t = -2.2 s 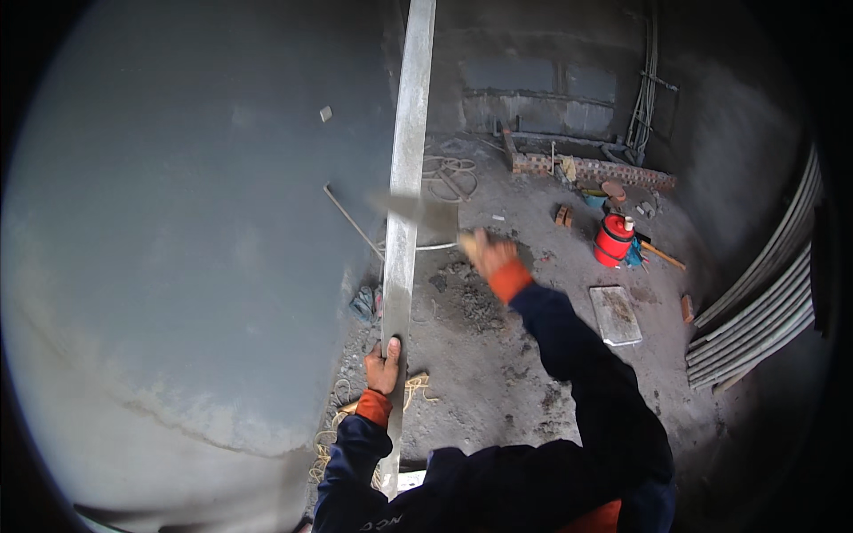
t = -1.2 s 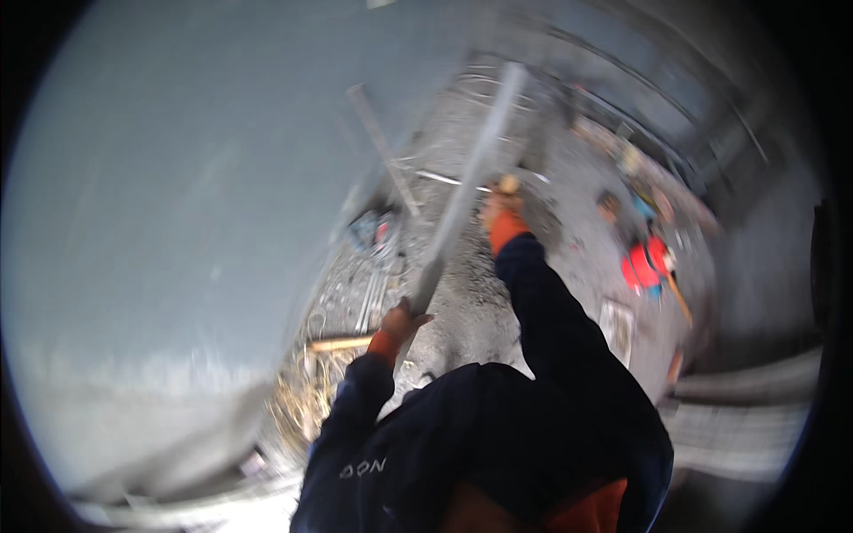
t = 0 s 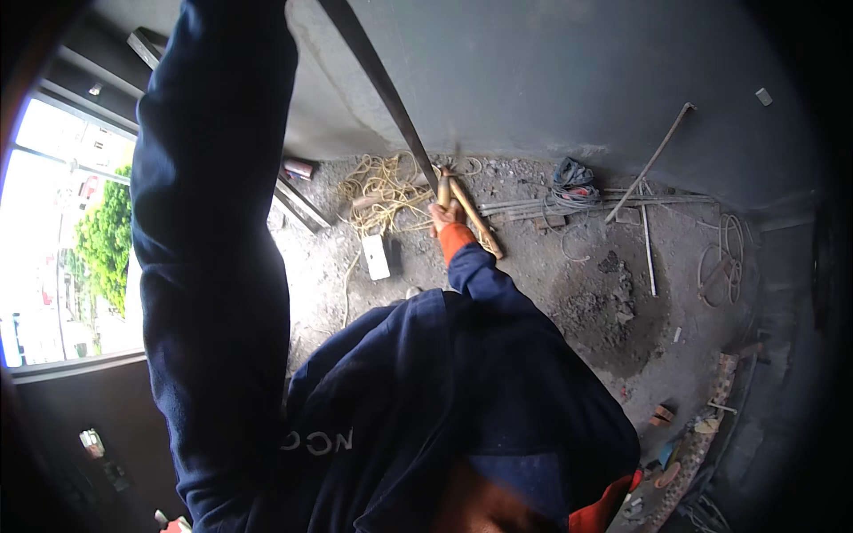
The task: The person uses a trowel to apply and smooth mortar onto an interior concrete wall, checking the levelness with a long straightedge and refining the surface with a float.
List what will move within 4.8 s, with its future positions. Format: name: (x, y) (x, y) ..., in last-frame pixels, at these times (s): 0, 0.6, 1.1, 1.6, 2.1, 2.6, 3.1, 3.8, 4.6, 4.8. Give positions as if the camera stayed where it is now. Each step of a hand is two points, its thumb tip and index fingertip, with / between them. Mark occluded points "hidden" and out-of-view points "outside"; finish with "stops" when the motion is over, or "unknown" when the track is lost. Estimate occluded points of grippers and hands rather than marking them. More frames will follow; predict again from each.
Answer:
long aluminium straightedge: (367, 60) (254, 112) (236, 180) (225, 205) (223, 195) (234, 192) (244, 120) (209, 95) (192, 84) (175, 52)
pointed trowel with wooden handle: (445, 176) (364, 186) (348, 218) (261, 213) (317, 218) (435, 193) (429, 181) (434, 143) (385, 160) (408, 162)
right hand: (446, 191)/(454, 194) (366, 226)/(372, 223) (352, 241)/(361, 238) (292, 228)/(298, 244) (324, 244)/(332, 233) (436, 215)/(454, 209) (411, 215)/(421, 214) (419, 170)/(430, 169) (390, 197)/(404, 178) (413, 203)/(430, 191)

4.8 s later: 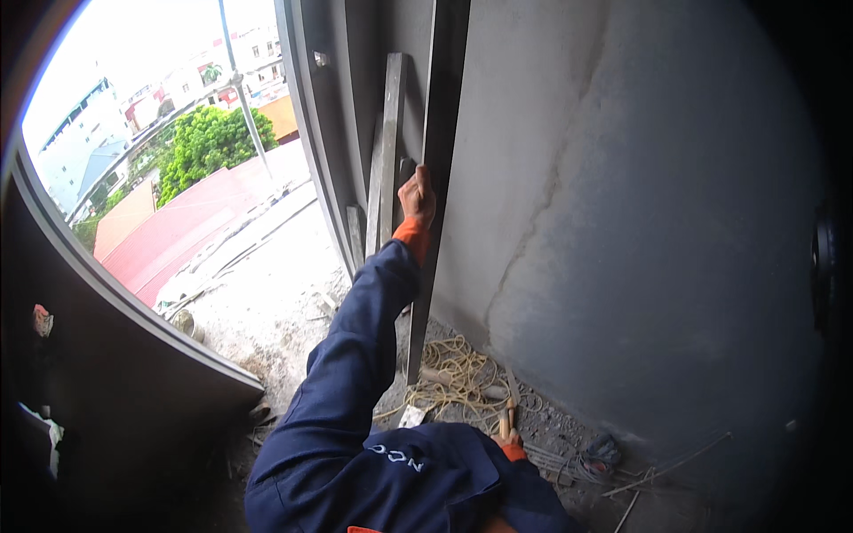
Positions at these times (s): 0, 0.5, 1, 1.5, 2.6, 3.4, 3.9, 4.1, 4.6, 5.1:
long aluminium straightedge: (439, 147) (497, 148) (412, 350) stops
pointed trowel with wooden handle: (510, 400) (490, 399) hidden hidden hidden (170, 308) (238, 309) (240, 298) (240, 293) (179, 301)
rectangular plastering float: hidden (331, 307) (331, 307) (331, 307) (331, 307) (331, 307) (331, 307) (331, 307) (282, 294) (182, 308)
left hand: (422, 165)/(423, 189) (428, 173)/(433, 175) (322, 261)/(321, 264) (243, 281)/(243, 290) (184, 326)/(190, 332) (243, 256)/(253, 257) (306, 285)/(313, 286) (334, 304)/(349, 296) (284, 286)/(292, 285) (190, 306)/(200, 312)
right hand: (492, 437)/(509, 431) (458, 428)/(485, 440) (412, 359)/(433, 357) (343, 278)/(356, 276) (217, 246)/(221, 242) (170, 281)/(171, 292) (229, 286)/(226, 291) (243, 275)/(239, 274) (233, 269)/(230, 272) (170, 286)/(169, 291)

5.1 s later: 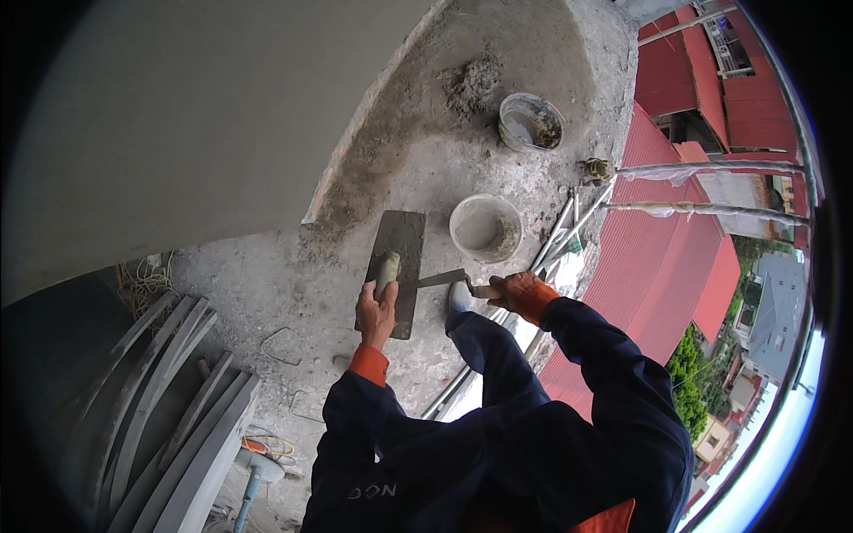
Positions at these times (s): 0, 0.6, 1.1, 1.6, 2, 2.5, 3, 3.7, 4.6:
pointed trowel with wooden handle: (453, 280) (485, 73) (455, 85) (473, 70) (475, 113) (471, 137) (470, 130) (424, 96) (449, 77)
rectangular plastering float: (393, 273) (431, 129) (482, 106) (530, 72) (584, 85) (576, 115) (569, 49) outside (496, 78)
mortar-stained bucket with water: (530, 123) (530, 123) (530, 123) (530, 123) (530, 123) (530, 123) (536, 82) (527, 22) (522, 24)
left hand: (394, 285)/(378, 282) (435, 148)/(424, 145) (479, 123)/(460, 144) (502, 90)/(487, 96) (497, 130)/(489, 139) (497, 150)/(489, 162) (494, 143)/(485, 153) (439, 112)/(430, 119) (456, 90)/(445, 87)
right hand: (493, 303)/(497, 288) (489, 117)/(500, 132) (492, 114)/(480, 142) (526, 90)/(524, 100) (578, 110)/(583, 116) (571, 146)/(578, 150) (560, 66)/(560, 70) (546, 5)/(554, 4) (500, 104)/(502, 103)

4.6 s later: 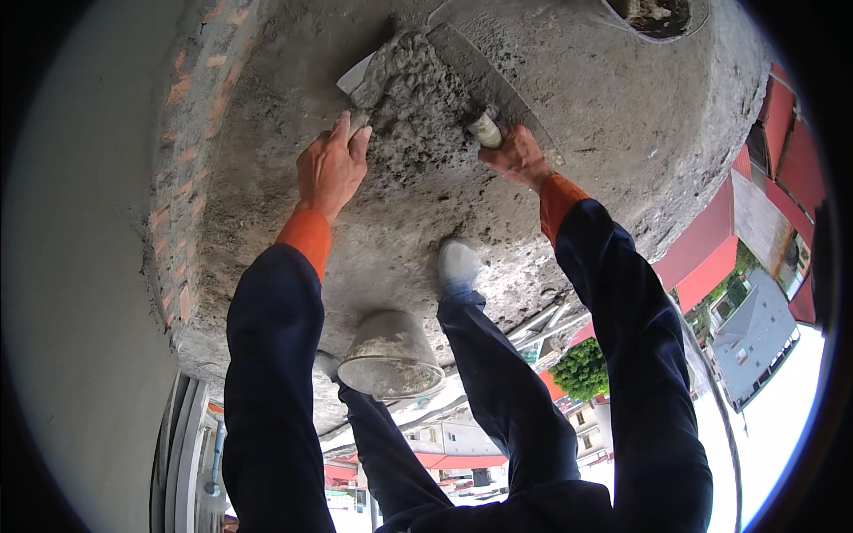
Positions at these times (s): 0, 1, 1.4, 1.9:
pointed trowel with wooden handle: (360, 85) (363, 119) (381, 155) hidden
rectangular plastering float: (490, 96) (451, 136) (458, 169) (472, 314)
lump of grey mortar: (416, 104) (410, 112) (435, 135) (407, 305)
left hand: (370, 130)/(349, 112) (385, 158)/(368, 159) (413, 199)/(395, 191) (414, 387)/(388, 355)
right hand: (483, 152)/(492, 143) (428, 174)/(438, 175) (434, 206)/(443, 211) (457, 348)/(471, 352)

